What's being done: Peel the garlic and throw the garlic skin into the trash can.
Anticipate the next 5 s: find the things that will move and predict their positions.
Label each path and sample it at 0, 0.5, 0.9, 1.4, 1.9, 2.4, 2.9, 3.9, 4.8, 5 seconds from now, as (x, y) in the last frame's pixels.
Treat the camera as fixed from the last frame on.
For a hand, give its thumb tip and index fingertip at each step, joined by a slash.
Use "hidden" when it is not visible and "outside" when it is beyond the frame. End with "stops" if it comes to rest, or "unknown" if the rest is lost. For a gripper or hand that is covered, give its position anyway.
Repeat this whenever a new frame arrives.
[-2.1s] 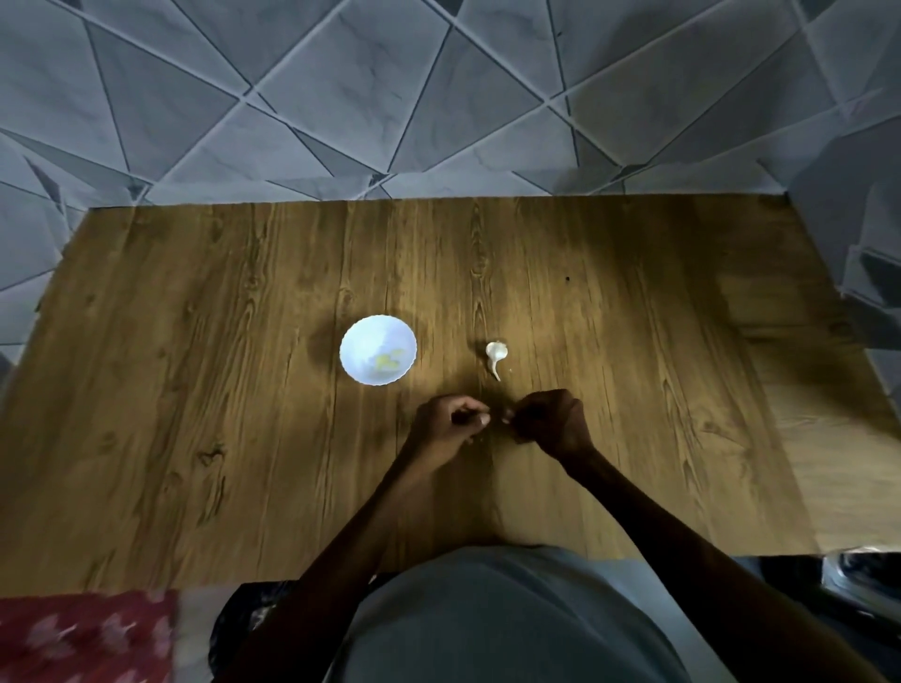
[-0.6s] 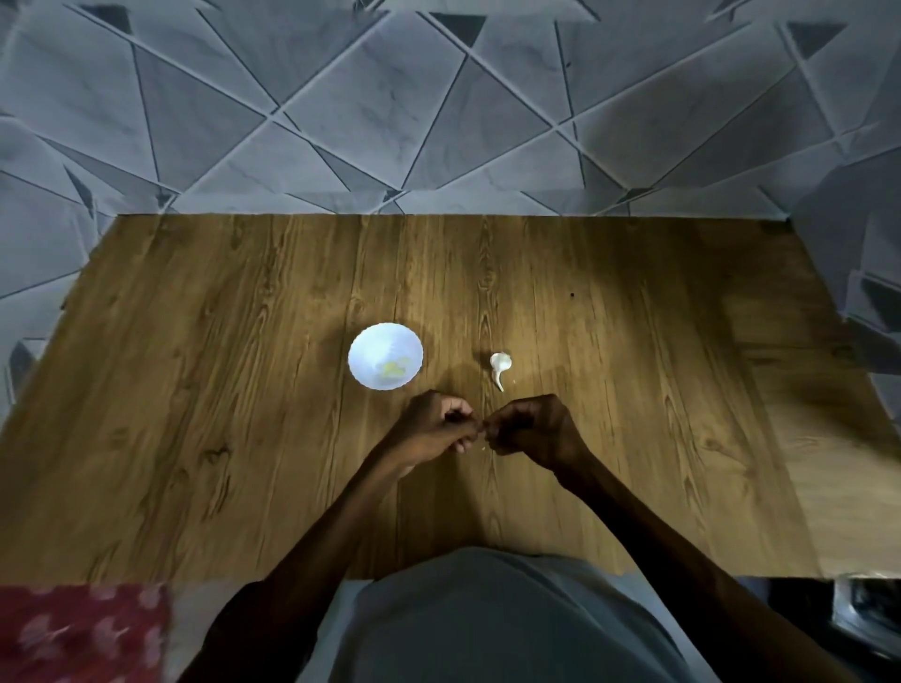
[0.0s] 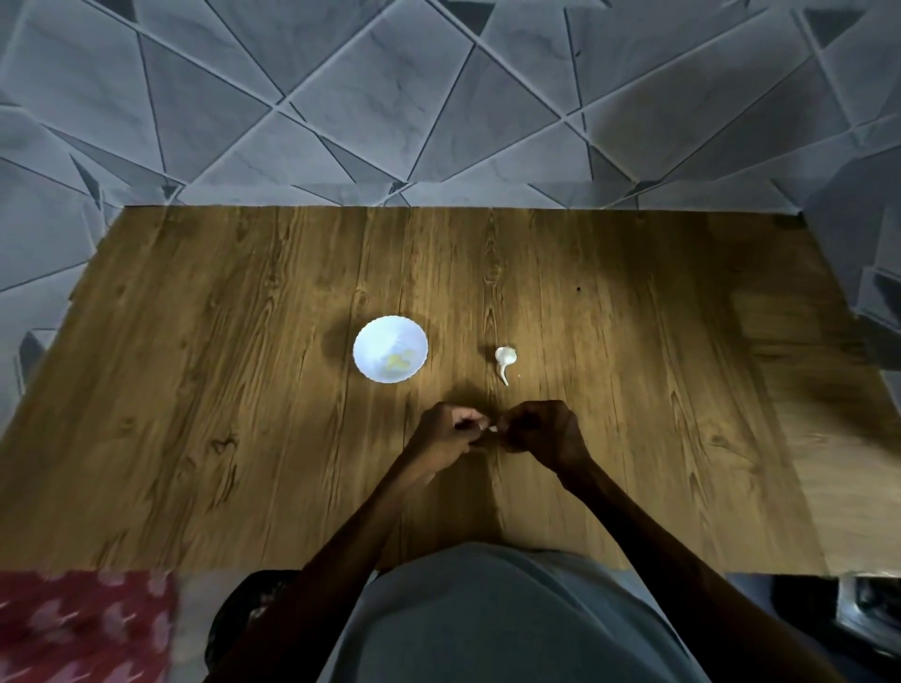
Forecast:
small garlic clove: (493, 428) (500, 429) (493, 433) (496, 427) (480, 416) (482, 419) (484, 413) (493, 415) (503, 413) (508, 409)
left hand: (483, 426)/(489, 423) (496, 428)/(498, 425) (482, 435)/(489, 432) (490, 424)/(492, 421) (475, 421)/(476, 414) (477, 426)/(477, 416) (484, 411)/(480, 403) (486, 416)/(489, 408) (490, 414)/(496, 405) (497, 417)/(502, 408)
right hand: (508, 430)/(502, 429) (514, 430)/(503, 430) (507, 432)/(494, 431) (515, 424)/(503, 425) (514, 414)/(504, 412) (500, 418)/(499, 418) (494, 414)/(492, 408) (499, 412)/(499, 406) (513, 416)/(503, 403) (517, 421)/(505, 405)

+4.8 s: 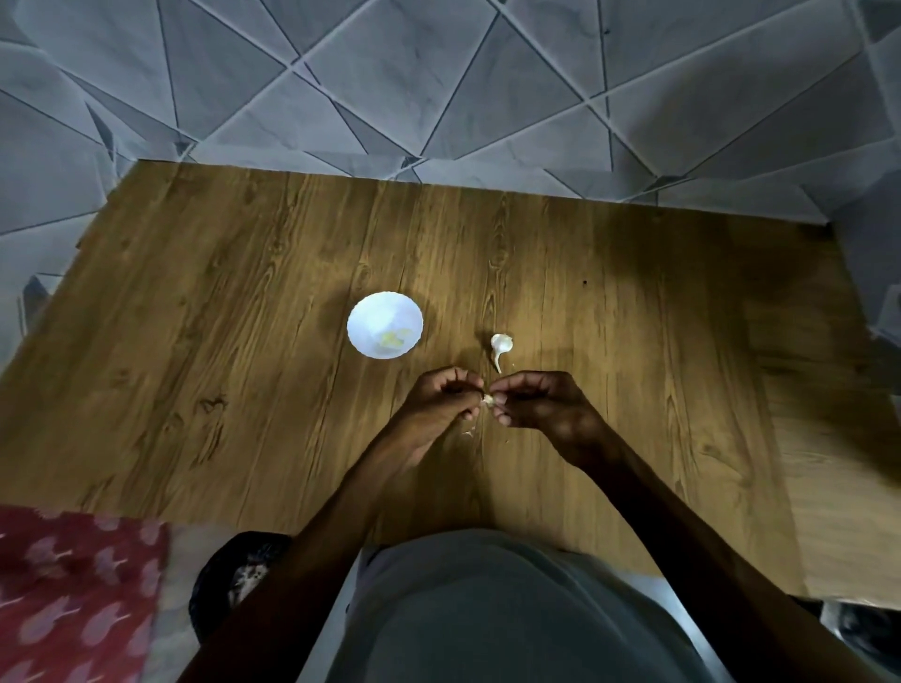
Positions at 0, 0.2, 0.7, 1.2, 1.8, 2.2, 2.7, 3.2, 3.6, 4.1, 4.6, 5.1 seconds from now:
left hand: (476, 399)/(483, 391) (482, 403)/(488, 394) (482, 424)/(483, 417) (497, 404)/(494, 398) (494, 401)/(496, 399) (474, 418)/(483, 418) (492, 405)/(491, 402) (485, 410)/(489, 405) (475, 414)/(480, 419) (479, 409)/(484, 416) (472, 402)/(484, 413) (478, 421)/(482, 416)
right hand: (498, 403)/(490, 390) (503, 409)/(492, 392) (501, 408)/(502, 400) (502, 405)/(500, 400) (503, 397)/(499, 393) (502, 395)/(502, 392) (501, 406)/(500, 396) (497, 412)/(505, 397) (491, 417)/(502, 404) (486, 423)/(500, 398) (493, 412)/(492, 404) (498, 412)/(496, 401)

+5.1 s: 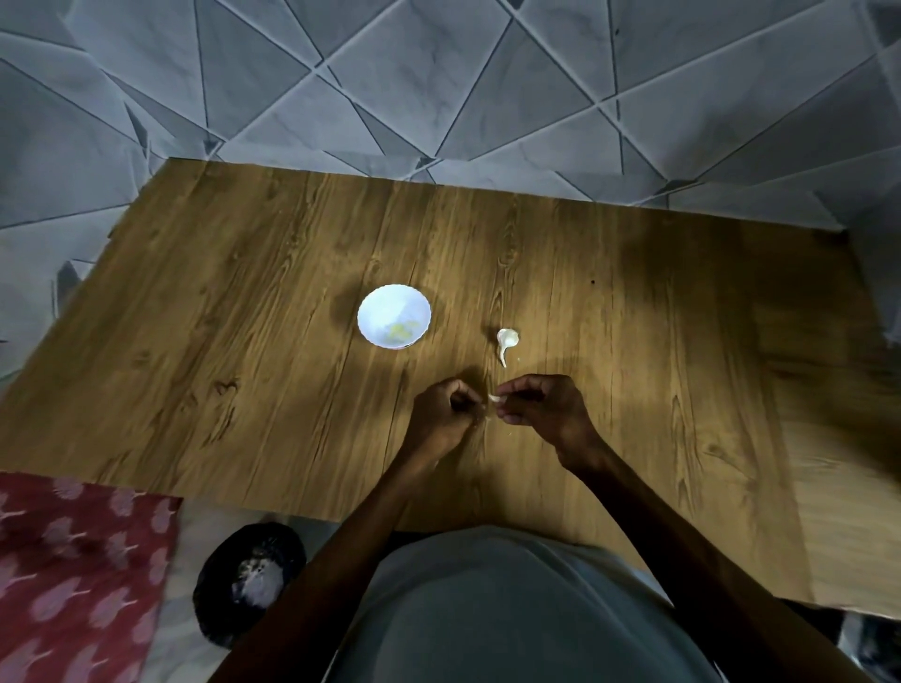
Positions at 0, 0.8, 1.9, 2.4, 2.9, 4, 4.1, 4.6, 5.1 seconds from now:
small garlic clove: (494, 399) (497, 396) (476, 388) (479, 391) (479, 390) (489, 378) (489, 375) (488, 371) (495, 369)
left hand: (480, 410)/(485, 405) (492, 394)/(496, 387) (473, 382)/(474, 370) (480, 393)/(481, 370) (471, 392)/(468, 367) (486, 385)/(478, 343) (485, 382)/(474, 342) (490, 373)/(465, 346) (494, 373)/(480, 356)
right hand: (500, 400)/(498, 390) (506, 404)/(497, 395) (486, 390)/(482, 384) (483, 390)/(481, 380) (482, 388)/(478, 382) (491, 379)/(488, 375) (493, 377)/(488, 373) (494, 375)/(494, 366) (495, 370)/(493, 358)

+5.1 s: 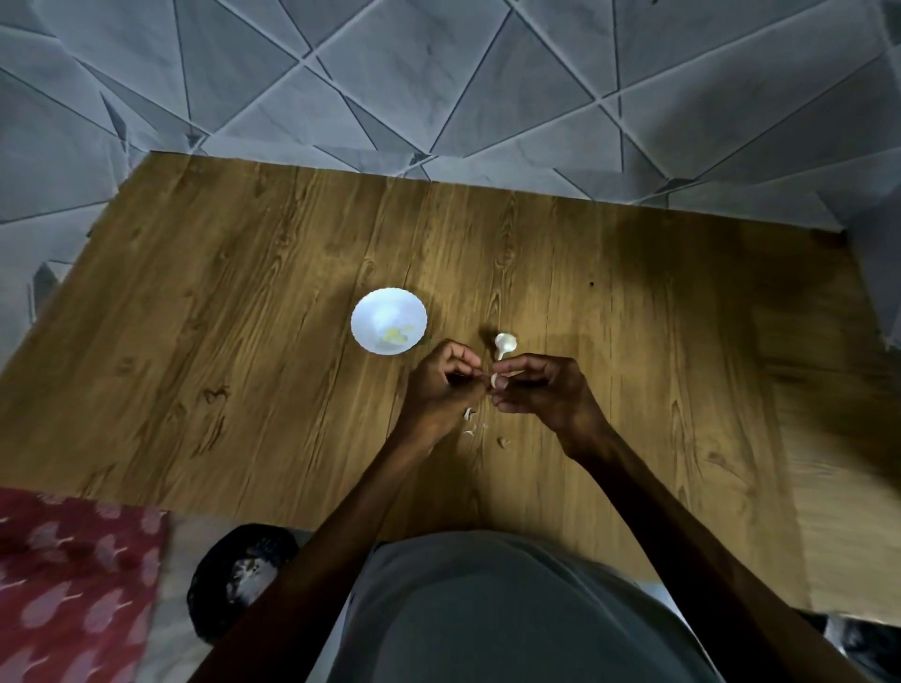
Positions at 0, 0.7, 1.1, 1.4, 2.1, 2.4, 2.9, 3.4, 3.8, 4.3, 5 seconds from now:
small garlic clove: (494, 380) (499, 379) (493, 388) (492, 385) (484, 380) (478, 374) (481, 379) (484, 390) (475, 386) (475, 387) (439, 381)
left hand: (494, 384)/(479, 366) (498, 384)/(496, 375) (488, 387)/(488, 382) (487, 386)/(485, 382) (480, 390)/(480, 387) (464, 372)/(472, 380) (455, 385)/(462, 394) (455, 395)/(467, 397) (450, 405)/(459, 397) (447, 391)/(450, 391) (426, 421)/(431, 422)
right hand: (495, 382)/(493, 368) (507, 382)/(501, 371) (501, 394)/(495, 380) (496, 390)/(493, 375) (487, 384)/(485, 372) (484, 385)/(482, 364) (492, 387)/(487, 373) (496, 393)/(489, 387) (487, 386)/(482, 381) (478, 389)/(480, 387) (515, 380)/(504, 382)

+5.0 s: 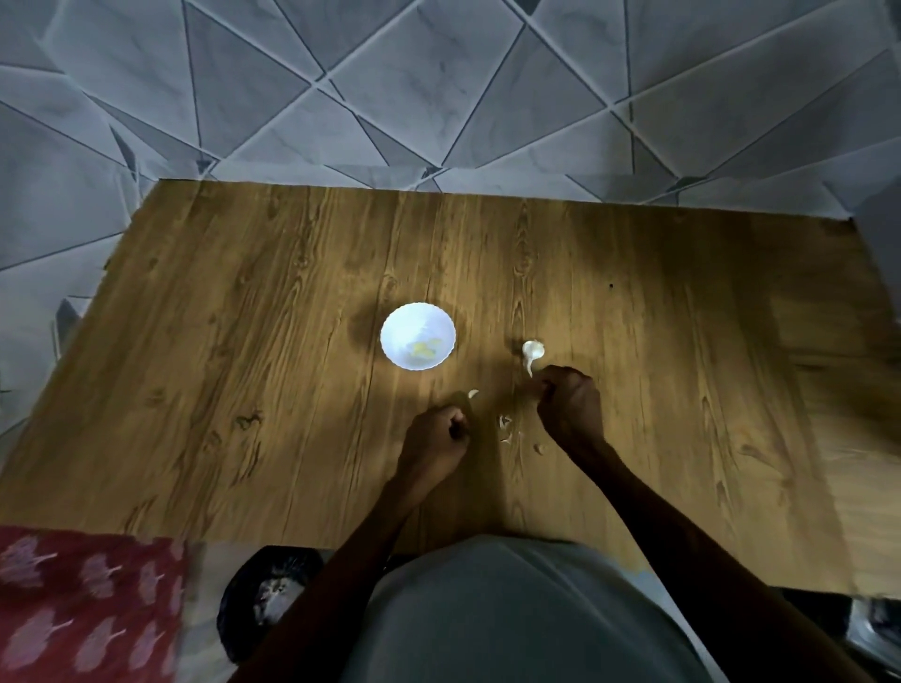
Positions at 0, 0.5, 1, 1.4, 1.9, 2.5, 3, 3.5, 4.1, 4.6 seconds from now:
papery garlic skin scraps: (504, 427) (504, 427) (507, 443) (515, 441) (501, 435) (487, 432) (462, 431) (404, 435) stops
left hand: (464, 433)/(468, 434) (457, 432)/(467, 434) (451, 443)/(461, 443) (445, 451)/(459, 446) (439, 449)/(448, 445) (448, 420)/(470, 419) (462, 412)/(474, 403) (412, 414)/(427, 407) stops
right hand: (548, 387)/(536, 389) (529, 435)/(533, 410) (533, 469)/(512, 440) (547, 465)/(533, 436) (523, 449)/(506, 420) (503, 435)/(485, 432) (492, 406)/(476, 410) (512, 471)/(502, 454) (494, 440)/(486, 429) (525, 460)/(504, 444)

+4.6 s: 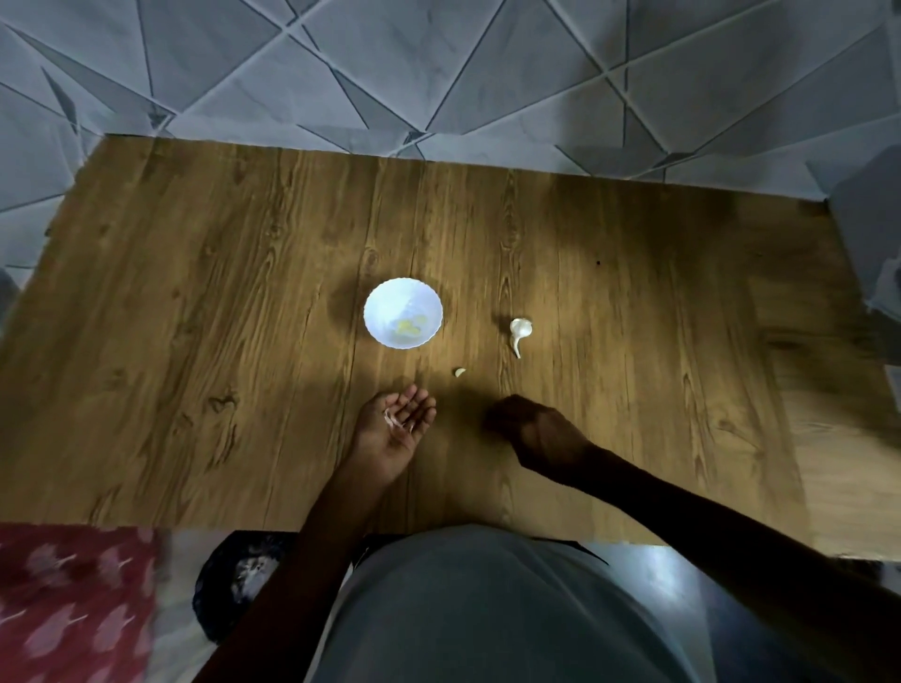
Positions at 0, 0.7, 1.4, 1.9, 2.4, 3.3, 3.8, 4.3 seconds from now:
papery garlic skin scraps: (394, 421) (407, 428) (462, 440) (434, 430) (404, 440) (172, 634) (211, 615) hidden
left hand: (403, 398)/(420, 391) (415, 404)/(433, 398) (451, 416)/(468, 409) (436, 406)/(451, 396) (409, 416)/(425, 405) (168, 615)/(164, 599) (198, 621)/(210, 600) (191, 623)/(216, 604)
right hand: (513, 438)/(492, 423) (500, 429)/(490, 430) (470, 437)/(461, 442) (532, 399)/(523, 401) (502, 410)/(498, 411) (155, 648)/(166, 650) (188, 638)/(191, 642) (207, 610)/(202, 610)

